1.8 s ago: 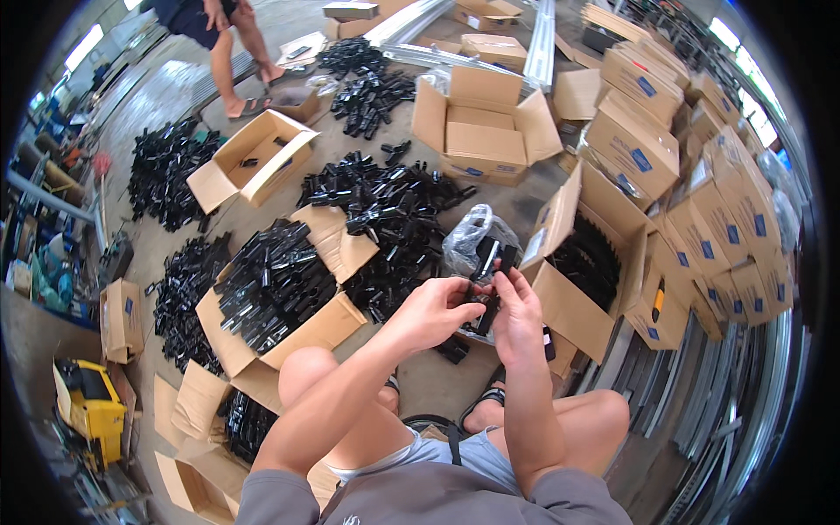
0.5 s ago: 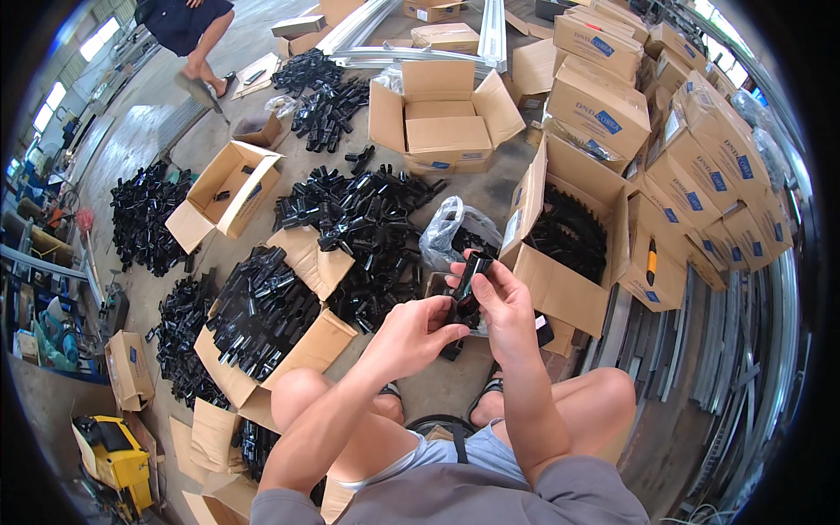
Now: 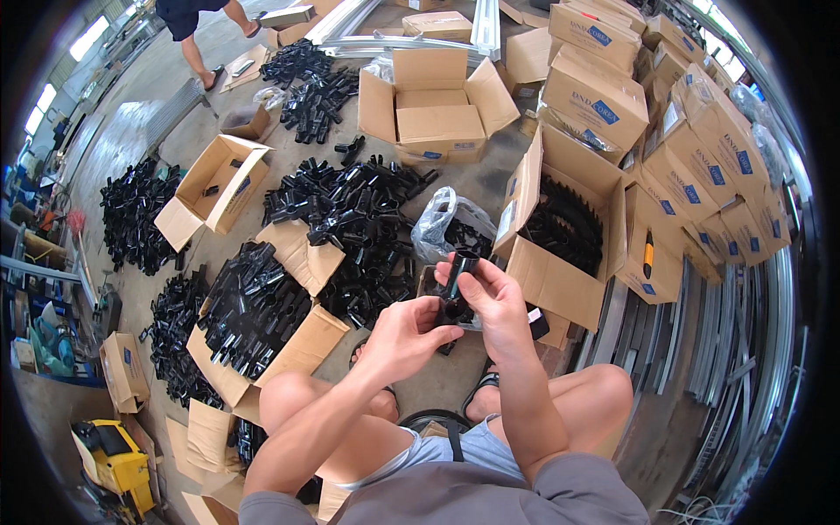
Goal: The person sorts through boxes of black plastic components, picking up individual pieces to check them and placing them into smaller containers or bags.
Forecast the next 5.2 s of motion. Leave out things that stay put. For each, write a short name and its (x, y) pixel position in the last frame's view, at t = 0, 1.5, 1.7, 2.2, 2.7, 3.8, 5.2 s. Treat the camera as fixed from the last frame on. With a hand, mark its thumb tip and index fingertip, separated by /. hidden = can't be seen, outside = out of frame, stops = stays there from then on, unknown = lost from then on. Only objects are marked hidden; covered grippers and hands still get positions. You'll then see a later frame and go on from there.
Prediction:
black pipe joint clamp: (454, 289) (404, 272) (410, 269) (396, 280) (388, 278) (385, 250) (368, 235)
left hand: (455, 330)/(451, 314) (391, 300)/(383, 283) (386, 296)/(377, 285) (377, 301)/(379, 297) (370, 301)/(371, 297) (378, 288)/(375, 241) (375, 283)/(351, 229)
right hand: (466, 272)/(454, 253) (468, 228)/(468, 226) (475, 223)/(476, 213) (418, 280)/(403, 273) (406, 276)/(397, 264) (461, 273)/(466, 274) (428, 232)/(427, 219)

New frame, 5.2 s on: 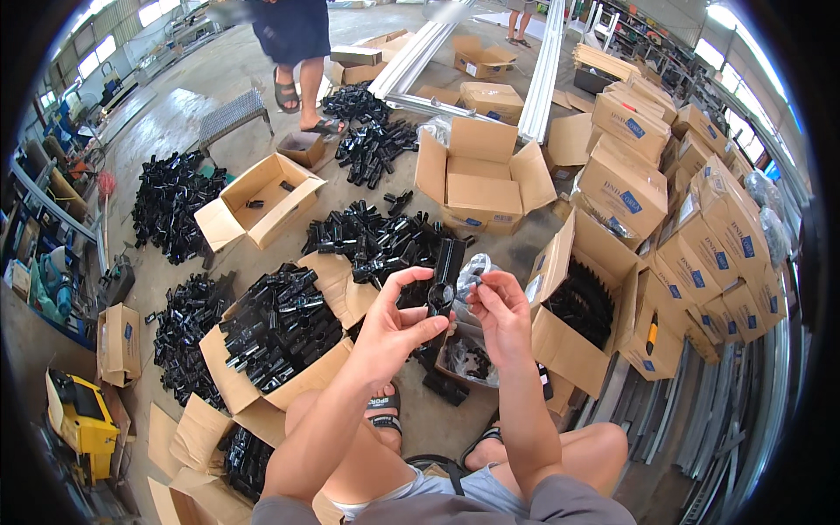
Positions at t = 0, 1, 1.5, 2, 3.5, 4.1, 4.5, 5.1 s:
black pipe joint clamp: (444, 281) (450, 283) (450, 286) (458, 295) (460, 307) (473, 308) (468, 310) (423, 291)
left hand: (444, 320)/(427, 273) (448, 323)/(433, 277) (451, 328)/(434, 283) (458, 337)/(443, 290) (422, 303)/(416, 283) (459, 332)/(451, 312) (459, 346)/(445, 331) (409, 319)/(399, 296)
right hand: (483, 288)/(483, 277) (472, 274)/(468, 270) (469, 288)/(472, 277) (478, 288)/(478, 294) (456, 319)/(469, 290) (488, 303)/(480, 291) (490, 300)/(481, 288) (491, 301)/(493, 299)

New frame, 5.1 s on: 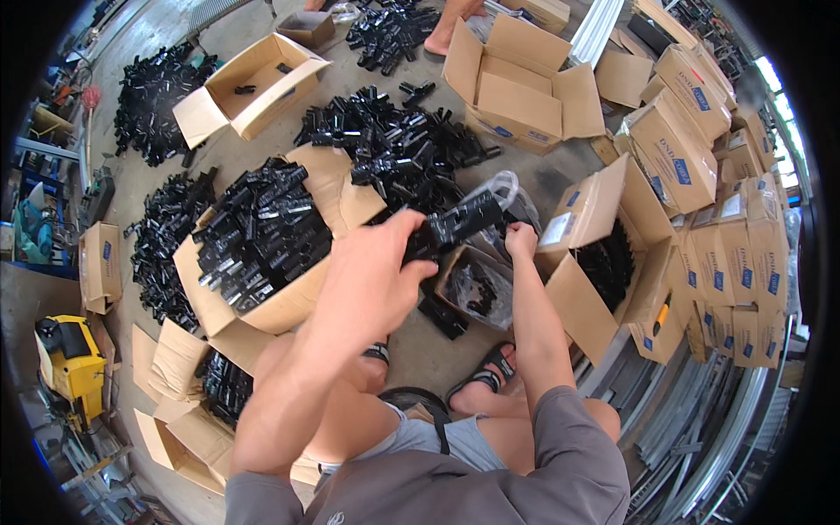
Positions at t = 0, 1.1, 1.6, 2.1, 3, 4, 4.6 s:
black pipe joint clamp: (453, 227) (428, 268) (439, 295) (444, 281) (498, 269) (503, 252) (484, 237)
left hand: (427, 265)/(417, 228) (405, 291)/(399, 272) (415, 310)/(409, 293) (421, 304)/(419, 274) (478, 315)/(500, 244) (490, 309)/(486, 229) (473, 292)/(461, 215)
right hand: (509, 227)/(511, 226) (459, 260)/(458, 250) (468, 294)/(466, 285) (480, 283)/(480, 275) (545, 252)/(529, 225) (520, 224)/(511, 226) (475, 288)/(473, 284)

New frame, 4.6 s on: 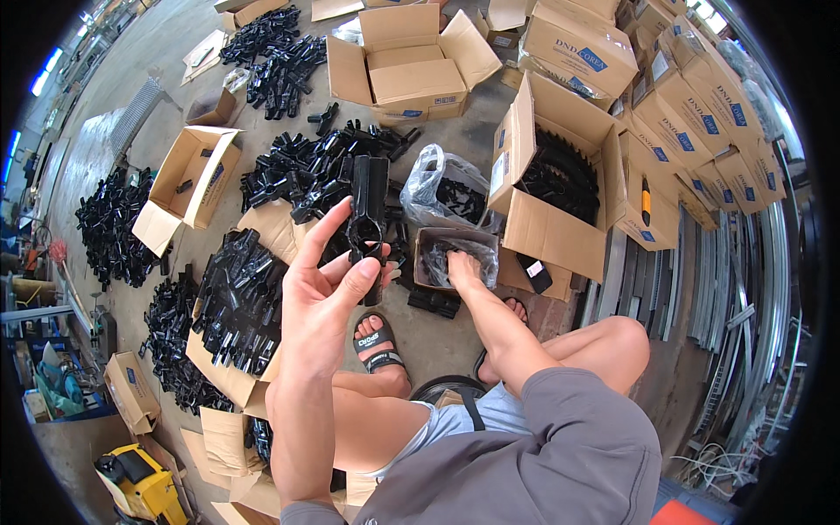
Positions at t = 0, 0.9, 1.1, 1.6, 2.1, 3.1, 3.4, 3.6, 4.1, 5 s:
black pipe joint clamp: (367, 214) (363, 209) (369, 206) (369, 205) (369, 205) (391, 215) (389, 214) (390, 216) (401, 219) (291, 473)
left hand: (375, 263)/(346, 207) (369, 258)/(341, 201) (378, 261)/(347, 200) (386, 263)/(346, 199) (384, 258)/(349, 198) (402, 268)/(369, 205) (400, 269)/(367, 206) (402, 271)/(369, 208) (410, 273)/(381, 210) (300, 477)/(277, 471)
right hand: (454, 262)/(452, 260) (422, 203)/(422, 188) (398, 204)/(399, 185) (393, 200)/(391, 185) (396, 203)/(390, 186) (417, 202)/(411, 202) (413, 205)/(412, 205) (413, 206)/(414, 205) (429, 197)/(422, 212) (428, 266)/(438, 270)

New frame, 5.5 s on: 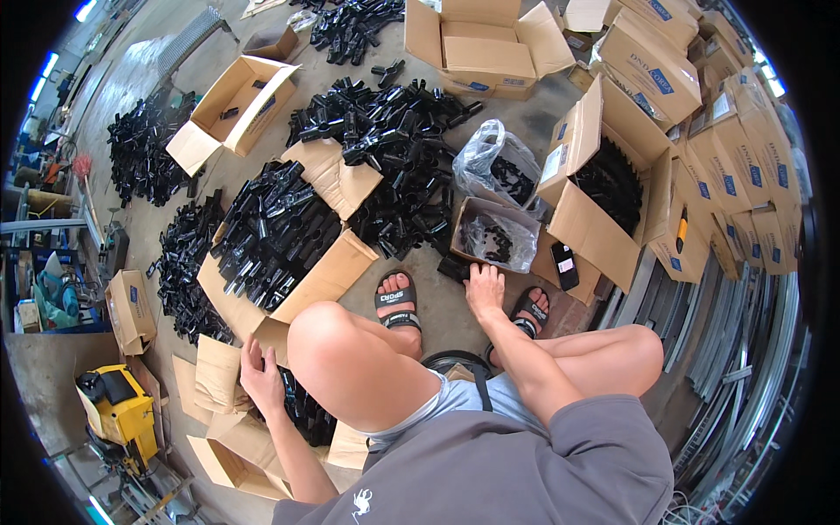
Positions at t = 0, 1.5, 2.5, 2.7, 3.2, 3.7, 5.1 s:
black pipe joint clamp: (458, 272) (449, 282) (558, 198) (557, 198) (564, 216) (565, 214) (442, 141)
left hand: (270, 351)/(251, 336) (280, 321)/(261, 301) (480, 215)/(474, 194) (481, 209)/(478, 190) (529, 259)/(527, 223) (527, 261)/(523, 241) (424, 196)/(413, 176)
right hand: (467, 282)/(475, 268) (454, 292)/(457, 289) (524, 188)/(531, 185) (530, 186)/(526, 183) (565, 190)/(538, 169) (556, 189)/(527, 171) (501, 174)/(500, 175)

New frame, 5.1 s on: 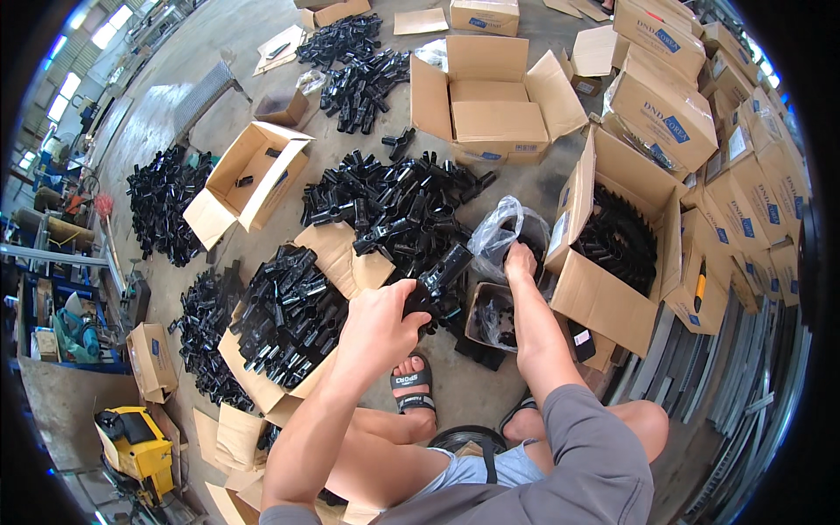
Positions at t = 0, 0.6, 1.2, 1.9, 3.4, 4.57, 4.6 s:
black pipe joint clamp: (437, 278) (436, 283) (440, 302) (439, 273) (455, 278) (505, 292) (500, 293)
left hand: (425, 318)/(414, 295) (414, 313)/(408, 304) (411, 322)/(413, 314) (423, 310)/(433, 257) (463, 344)/(441, 262) (491, 355)/(476, 272) (490, 354)/(475, 272)
right hand: (513, 248)/(513, 247) (472, 264)/(477, 257) (454, 295)/(457, 287) (514, 291)/(515, 289) (527, 279)/(525, 267) (538, 298)/(542, 279) (537, 299)/(540, 280)

